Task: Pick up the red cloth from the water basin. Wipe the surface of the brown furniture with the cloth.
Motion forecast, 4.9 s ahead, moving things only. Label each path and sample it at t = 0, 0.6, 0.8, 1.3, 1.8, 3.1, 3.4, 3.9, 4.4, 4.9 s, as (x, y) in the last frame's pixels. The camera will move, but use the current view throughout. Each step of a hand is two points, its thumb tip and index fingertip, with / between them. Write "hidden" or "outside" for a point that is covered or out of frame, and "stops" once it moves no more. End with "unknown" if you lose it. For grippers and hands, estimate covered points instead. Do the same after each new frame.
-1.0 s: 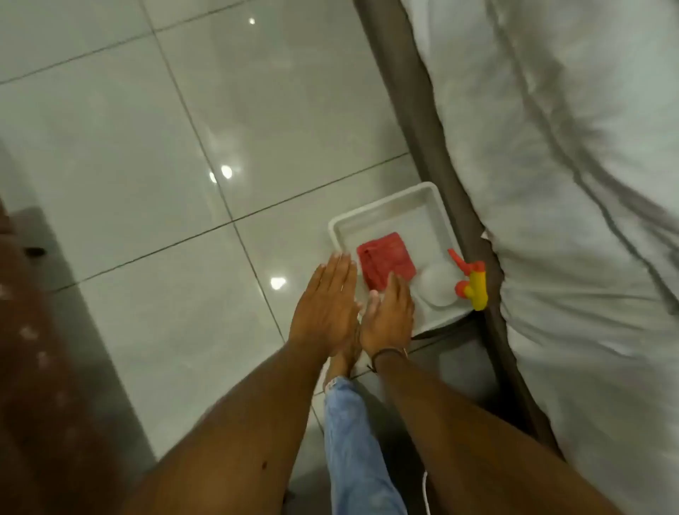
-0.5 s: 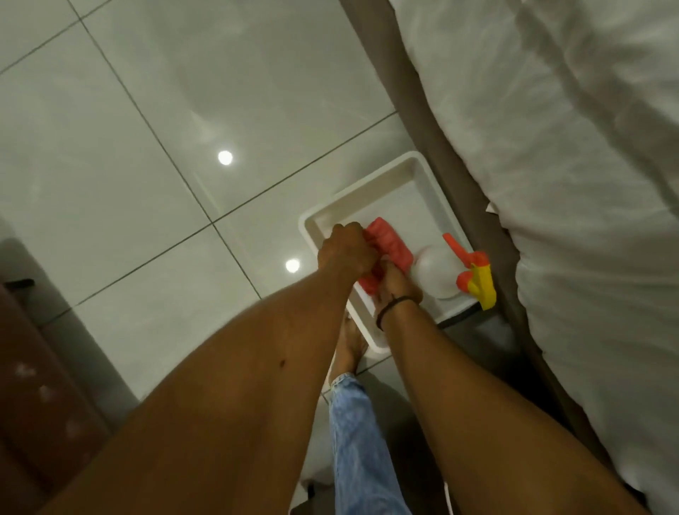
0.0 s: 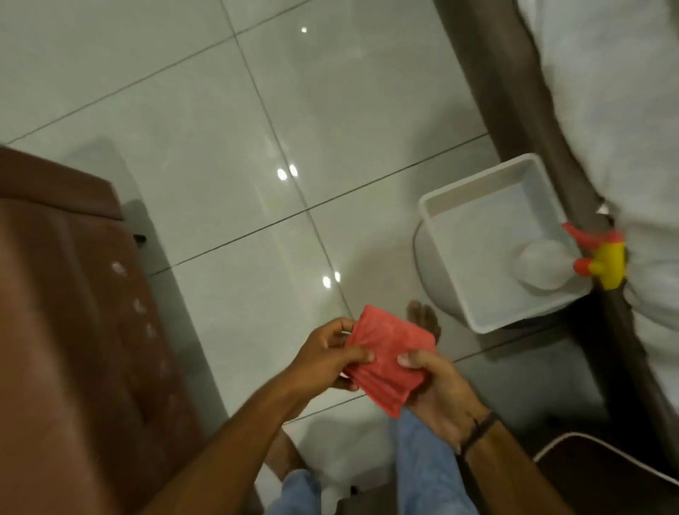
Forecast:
red cloth: (388, 356) (218, 430) (203, 422) (188, 454) (172, 456) (137, 315) (158, 347) (150, 325) (135, 287) (124, 264)
left hand: (373, 357)/(369, 339) (96, 425)/(76, 389) (99, 419)/(77, 384) (99, 420)/(73, 386) (102, 419)/(76, 385) (61, 323)/(30, 291) (66, 325)/(38, 292) (72, 325)/(43, 293) stops
right hand: (390, 359)/(379, 331) (212, 421)/(235, 393) (196, 413)/(214, 395) (182, 444)/(193, 425) (166, 459)/(177, 434) (129, 310)/(141, 295) (152, 342)/(160, 331) (139, 319)/(152, 307) (120, 283)/(136, 271) (111, 258)/(125, 245)

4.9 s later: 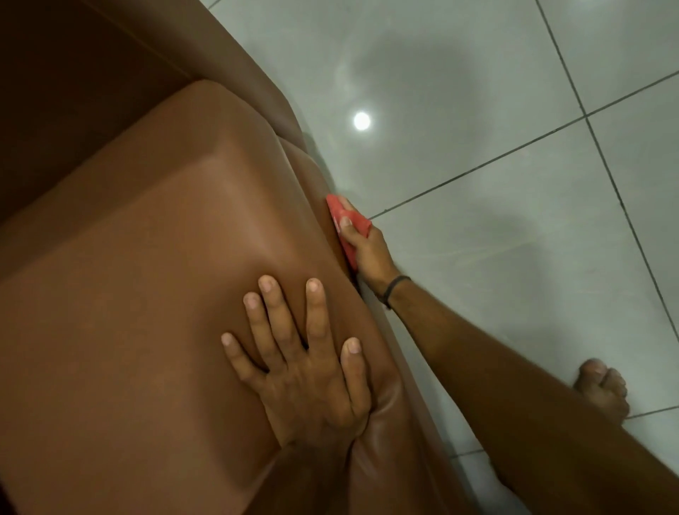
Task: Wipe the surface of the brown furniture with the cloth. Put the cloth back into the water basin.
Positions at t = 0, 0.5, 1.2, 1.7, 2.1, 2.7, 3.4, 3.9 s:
red cloth: (347, 224) (339, 213) (306, 150) (330, 189) (375, 280) (410, 361) outside outside
left hand: (349, 338)/(305, 283) (347, 336)/(302, 281) (346, 334)/(303, 282) (344, 333)/(301, 282) (345, 335)/(299, 285) (399, 433)/(359, 377) outside outside
right hand: (334, 214)/(335, 195) (327, 207)/(326, 191) (288, 145)/(289, 133) (311, 180)/(314, 175) (358, 294)/(349, 273) (494, 404)/(482, 375) outside outside

